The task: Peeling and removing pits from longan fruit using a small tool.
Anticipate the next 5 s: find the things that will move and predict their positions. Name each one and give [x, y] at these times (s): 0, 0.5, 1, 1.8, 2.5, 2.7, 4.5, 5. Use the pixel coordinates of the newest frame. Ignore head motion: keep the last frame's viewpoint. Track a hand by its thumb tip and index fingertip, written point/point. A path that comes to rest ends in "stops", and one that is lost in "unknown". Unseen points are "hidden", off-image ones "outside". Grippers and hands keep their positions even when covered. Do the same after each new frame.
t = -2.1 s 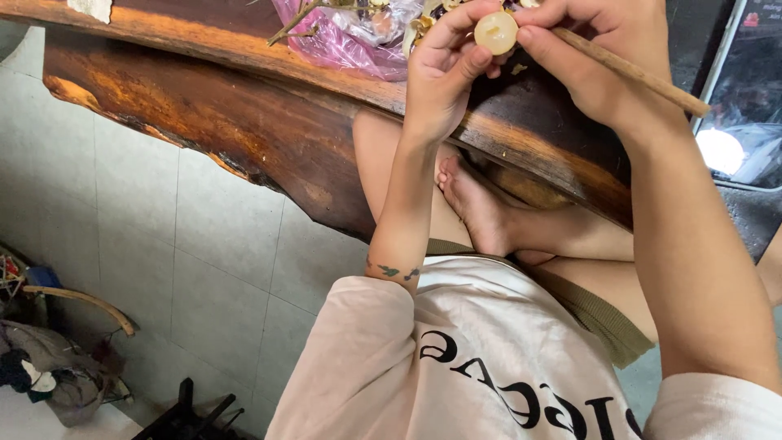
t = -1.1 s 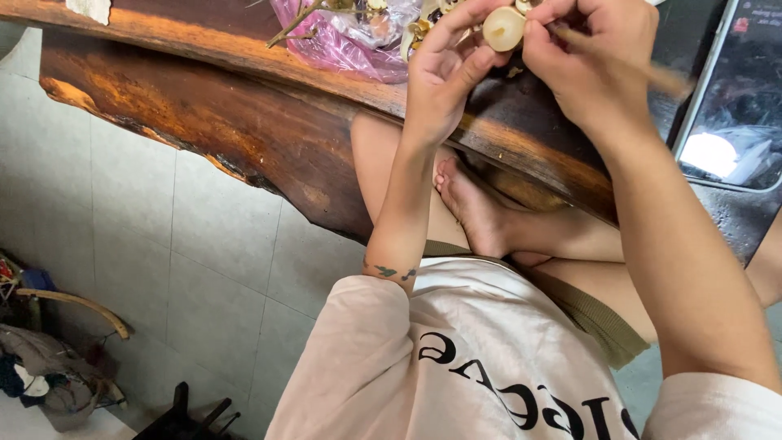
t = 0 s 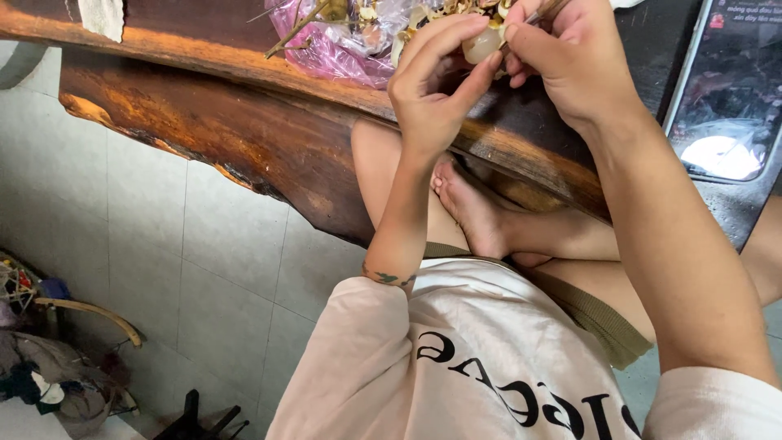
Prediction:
thin wooden-handled pitting tool: [549, 10] [534, 19] [597, 13] [578, 58] [573, 12] [578, 5] outside [608, 9]
pale partly peeled longan: [483, 45] [478, 56] [470, 40] [463, 46] [472, 52] [477, 58] hidden hidden
left hand: [490, 56]/[475, 28] [483, 75]/[473, 38] [476, 53]/[461, 21] [468, 54]/[457, 20] [475, 69]/[468, 35] [477, 71]/[471, 42] unknown
right hand: [504, 29]/[509, 34] [507, 44]/[506, 40] [495, 35]/[500, 37] [490, 49]/[498, 35] [500, 43]/[506, 48] [502, 39]/[508, 52] [512, 8]/[509, 32] outside

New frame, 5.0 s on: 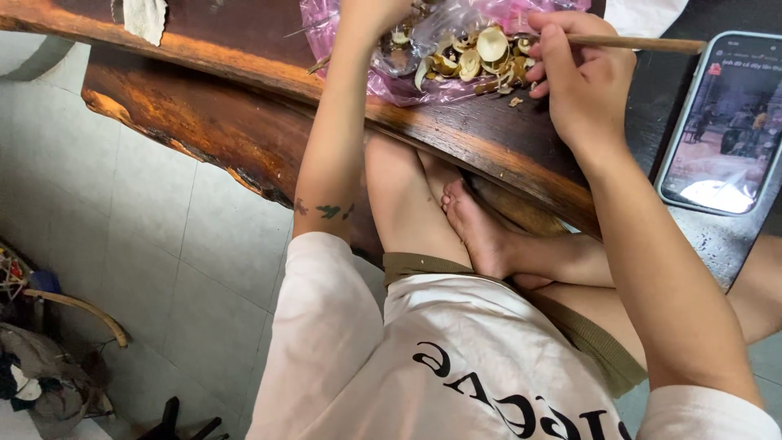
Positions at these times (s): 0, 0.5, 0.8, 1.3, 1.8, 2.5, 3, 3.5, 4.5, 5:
thin wooden-handled pitting tool: [615, 42] [627, 32] [622, 32] [672, 21] [606, 52] [558, 95] [571, 73] [671, 46] outside hidden
pink plastic bag of longans and peels: [442, 49] [442, 49] [442, 49] [442, 49] [442, 37] [431, 41] [431, 41] [431, 41] [477, 28] hidden
right hand: [550, 26]/[535, 21] [559, 17]/[542, 19] [557, 23]/[539, 20] outside/[592, 17] [589, 64]/[586, 37] [547, 92]/[552, 63] [515, 44]/[531, 31] [632, 14]/[642, 15] outside/[676, 3] unknown

